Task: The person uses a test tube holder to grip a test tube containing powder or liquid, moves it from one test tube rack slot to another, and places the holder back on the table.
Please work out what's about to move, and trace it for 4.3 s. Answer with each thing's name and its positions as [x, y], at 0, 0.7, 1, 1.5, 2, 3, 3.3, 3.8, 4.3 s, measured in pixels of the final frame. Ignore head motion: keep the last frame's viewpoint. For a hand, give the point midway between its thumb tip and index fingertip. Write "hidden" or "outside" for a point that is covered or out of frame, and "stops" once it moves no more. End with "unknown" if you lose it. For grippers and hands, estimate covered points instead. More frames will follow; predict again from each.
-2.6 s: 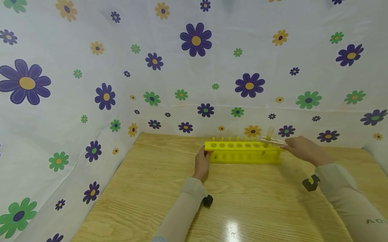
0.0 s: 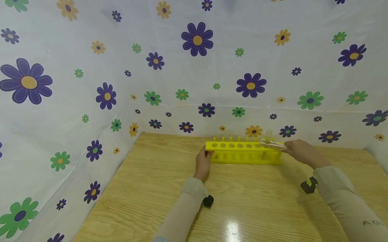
wooden test tube holder: [273, 145] [273, 145] [273, 144] [274, 140] [275, 136] [276, 130] [277, 129] [278, 129] [280, 130]
right hand: [270, 150] [271, 151] [272, 150] [272, 147] [273, 145] [273, 137] [274, 136] [275, 137] [277, 138]

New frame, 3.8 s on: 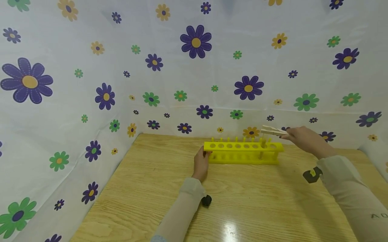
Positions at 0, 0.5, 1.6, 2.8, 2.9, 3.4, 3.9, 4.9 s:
wooden test tube holder: [275, 131] [277, 132] [280, 134] [280, 141] [281, 142] [283, 144] [288, 142] [302, 146]
right hand: [272, 139] [274, 140] [279, 142] [279, 150] [279, 151] [277, 148] [280, 146] [296, 150]

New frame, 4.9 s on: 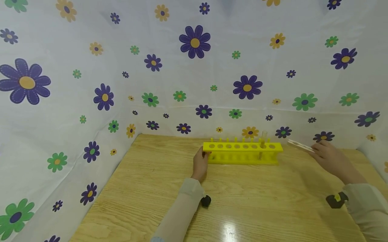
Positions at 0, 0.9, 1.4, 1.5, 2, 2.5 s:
wooden test tube holder: [301, 146] [311, 160] [314, 163] [315, 164] [317, 167] [318, 168]
right hand: [295, 150] [303, 167] [307, 172] [308, 172] [310, 173] [310, 174]

